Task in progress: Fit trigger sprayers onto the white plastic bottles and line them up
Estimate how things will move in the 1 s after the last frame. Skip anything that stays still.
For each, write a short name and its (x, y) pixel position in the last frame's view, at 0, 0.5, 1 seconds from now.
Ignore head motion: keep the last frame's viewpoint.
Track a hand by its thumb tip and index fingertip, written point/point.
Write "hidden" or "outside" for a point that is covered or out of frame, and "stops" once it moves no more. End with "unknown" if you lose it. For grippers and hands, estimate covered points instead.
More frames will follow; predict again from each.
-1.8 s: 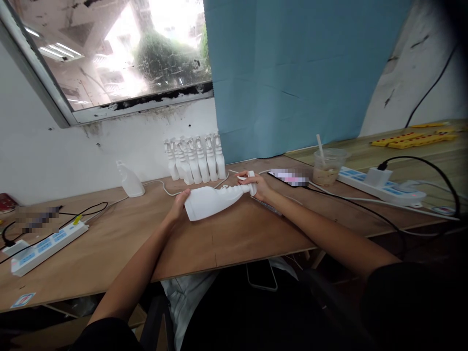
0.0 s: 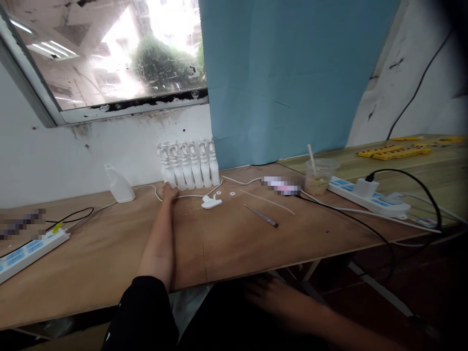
left hand: (176, 187)/(170, 183) (167, 193)/(167, 185) (162, 198)/(164, 191)

